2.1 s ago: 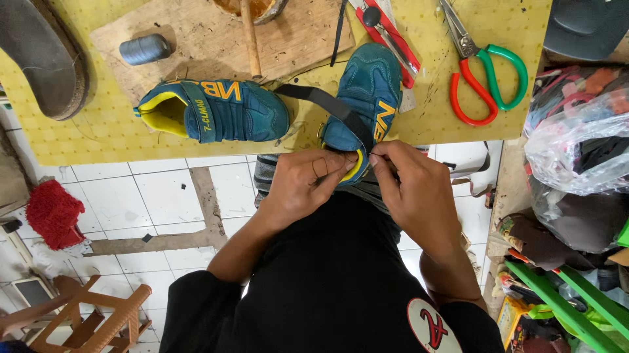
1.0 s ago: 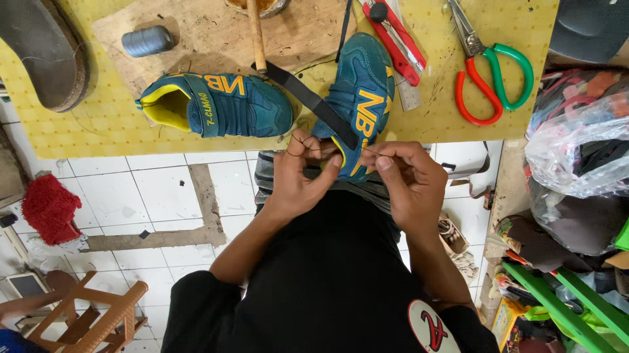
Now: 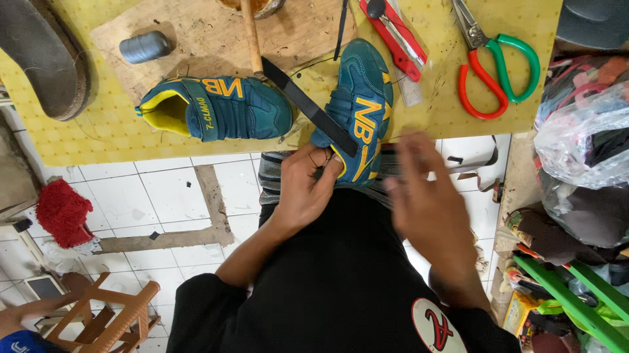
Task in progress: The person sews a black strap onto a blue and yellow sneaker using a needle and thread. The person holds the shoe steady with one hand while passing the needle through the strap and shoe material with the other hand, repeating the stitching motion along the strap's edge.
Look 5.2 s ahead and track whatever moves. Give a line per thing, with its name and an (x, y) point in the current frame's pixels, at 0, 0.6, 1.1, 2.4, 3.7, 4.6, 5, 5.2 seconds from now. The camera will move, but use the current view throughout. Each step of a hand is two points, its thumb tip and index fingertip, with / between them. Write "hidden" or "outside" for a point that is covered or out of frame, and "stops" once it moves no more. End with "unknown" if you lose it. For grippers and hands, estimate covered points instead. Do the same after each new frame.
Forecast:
blue and yellow sneaker: (358, 112) (356, 105) (359, 107) (357, 110) (371, 109) stops
black strap: (310, 108) (305, 106) (308, 112) (305, 118) (324, 97) stops
thin dark thread: (317, 157) (314, 156) (312, 155) (309, 152) stops
left hand: (337, 157)/(325, 177) (307, 144)/(322, 153) (334, 164)/(340, 163) (344, 169)/(345, 171) (353, 166)/(346, 151) stops
right hand: (390, 179)/(399, 140) (364, 154)/(366, 138) (366, 153)/(363, 152) (369, 159)/(361, 164) (414, 144)/(423, 137) (377, 170)/(362, 152) stops

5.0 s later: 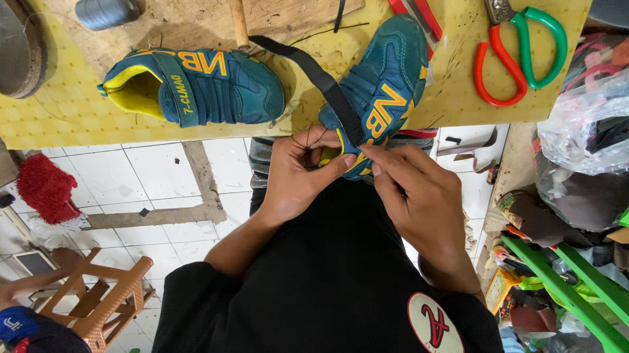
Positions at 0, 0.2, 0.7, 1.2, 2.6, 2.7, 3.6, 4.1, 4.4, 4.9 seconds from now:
black strap: (320, 76) (320, 76) (322, 76) (327, 77) (327, 78) (327, 79) (335, 89) (336, 89) (343, 79) (346, 75)
stitching needle with handle: hidden hidden hidden hidden hidden hidden (387, 178) (393, 168) (405, 160) hidden
thin dark thread: (306, 138) (305, 138) (309, 139) (310, 141) (309, 141) (309, 141) (317, 157) (321, 156) (305, 153) (321, 146)
left hand: (354, 157)/(348, 143) (353, 158)/(348, 143) (355, 157)/(346, 148) (357, 159)/(348, 148) (356, 159)/(346, 153) (356, 160)/(348, 151) (362, 163)/(361, 161) (364, 164)/(366, 150) (336, 148)/(343, 140) (358, 148)/(360, 150)
right hand: (379, 164)/(364, 146) (381, 164)/(363, 146) (383, 165)/(366, 147) (386, 167)/(366, 146) (386, 165)/(364, 149) (385, 164)/(365, 149) (373, 159)/(371, 157) (377, 154)/(374, 156) (385, 146)/(383, 144) (397, 144)/(393, 145)

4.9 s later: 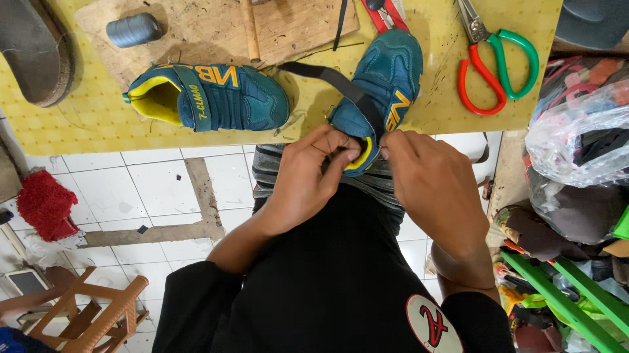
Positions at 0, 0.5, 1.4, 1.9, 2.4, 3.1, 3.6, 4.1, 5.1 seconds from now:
blue and yellow sneaker: (378, 98) (367, 96) (354, 93) (356, 97) (356, 96) (354, 96) (351, 95) (347, 91) (353, 95)
black strap: (344, 85) (330, 89) (307, 92) (316, 92) (310, 89) (308, 89) (306, 89) (297, 84) (307, 90)
thin dark thread: (322, 148) (310, 145) (299, 145) (303, 148) (303, 144) (304, 148) (304, 150) (289, 147) (296, 138)
left hand: (355, 150)/(358, 152) (349, 143)/(356, 139) (341, 145)/(343, 147) (336, 137)/(326, 163) (336, 138)/(322, 164) (334, 139)/(324, 166) (330, 138)/(318, 170) (273, 124)/(279, 163) (330, 147)/(333, 149)
right hand: (390, 146)/(387, 147) (371, 140)/(369, 145) (380, 169)/(372, 172) (371, 179)/(381, 153) (365, 178)/(358, 141) (365, 144)/(375, 113) (442, 153)/(445, 135) (344, 151)/(353, 126) (352, 146)/(351, 144)

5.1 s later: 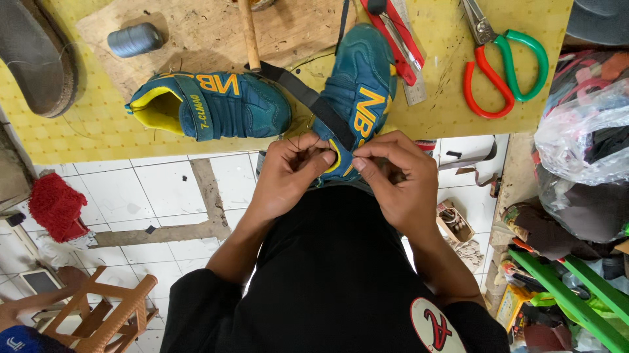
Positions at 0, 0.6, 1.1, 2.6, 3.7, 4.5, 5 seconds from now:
blue and yellow sneaker: (356, 102) (358, 103) (360, 101) (369, 104) (374, 106) (363, 104) (368, 109)
black strap: (309, 98) (309, 101) (316, 95) (322, 91) (343, 87) (339, 86) (331, 99)
stitching needle with handle: hidden (389, 166) (389, 166) (386, 183) (394, 173) (375, 159) (382, 165)
thin dark thread: (299, 146) (297, 144) (295, 143) (304, 148) (317, 150) (326, 160) (322, 156)
left hand: (333, 154)/(336, 156) (333, 153)/(339, 155) (337, 152)/(335, 147) (353, 159)/(344, 153) (348, 157)/(348, 155) (353, 169)/(357, 171) (358, 152)/(358, 151)
right hand: (355, 154)/(354, 152) (351, 155)/(353, 151) (353, 158)/(352, 152) (367, 161)/(357, 152) (371, 155)/(367, 158) (379, 159)/(373, 159) (379, 159)/(374, 162)

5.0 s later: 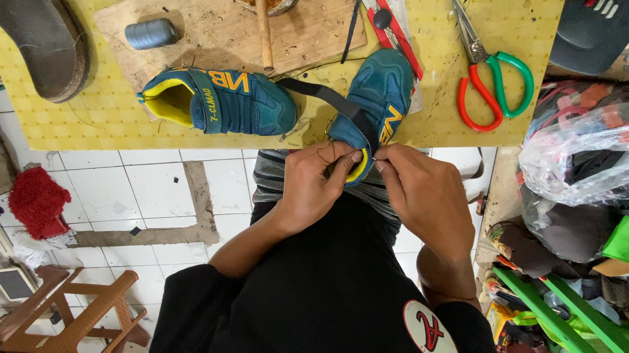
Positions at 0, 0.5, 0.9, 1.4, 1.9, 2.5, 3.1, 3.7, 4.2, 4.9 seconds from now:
blue and yellow sneaker: (371, 112) (373, 113) (372, 115) (368, 113) (362, 112) (360, 113) (355, 109) (353, 108) stops
black strap: (337, 100) (339, 100) (338, 101) (333, 104) (329, 100) (327, 96) (323, 96) (322, 100) (321, 103) (320, 93)
thin dark thread: (325, 154) (321, 151) (307, 153) (307, 138) (305, 146) (299, 142) (293, 143) (298, 142) (299, 143) (288, 143)
left hand: (359, 152)/(360, 151) (355, 160)/(351, 142) (350, 154)/(351, 151) (351, 157)/(323, 150) (339, 151)/(313, 172) (299, 145)/(302, 170) (329, 162)/(330, 149) (331, 157)/(340, 156) (323, 153)/(334, 160) (330, 157)/(325, 147)
right hand: (379, 158)/(375, 162) (375, 156)/(372, 156) (408, 165)/(400, 170) (367, 205)/(373, 161) (366, 190)/(362, 155) (360, 161)/(358, 138) (358, 154)/(354, 157) (358, 151)/(355, 156) (356, 151)/(353, 157) (365, 152)/(363, 148)

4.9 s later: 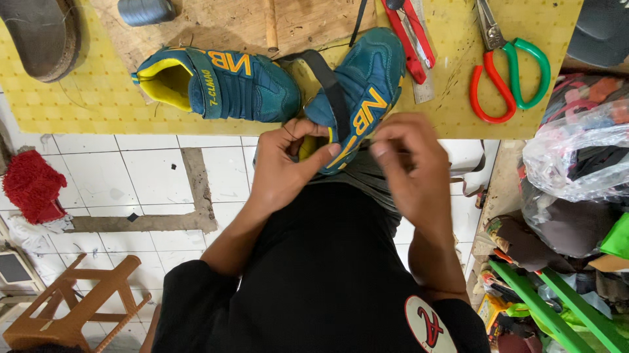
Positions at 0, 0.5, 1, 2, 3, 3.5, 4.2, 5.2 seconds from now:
black strap: (327, 78) (322, 78) (322, 80) (339, 79) (343, 79) (343, 75) (332, 79) (329, 81)
stitching needle with handle: hidden hidden hidden (383, 180) (388, 163) (376, 144) hidden hidden
thin dark thread: (292, 131) (289, 130) (291, 131) (310, 146) (318, 151) (316, 162) (320, 148) (308, 141)
left hand: (336, 148)/(331, 136) (333, 149)/(330, 140) (336, 149)/(333, 140) (354, 157)/(350, 149) (340, 152)/(341, 150) (337, 163)/(336, 163) (351, 148)/(349, 148) (340, 146)/(340, 147)
right hand: (374, 142)/(372, 138) (388, 154)/(393, 115) (356, 157)/(343, 139) (371, 158)/(359, 151) (371, 148)/(368, 150) (379, 146)/(378, 147) (367, 148)/(369, 151) (398, 149)/(388, 154)

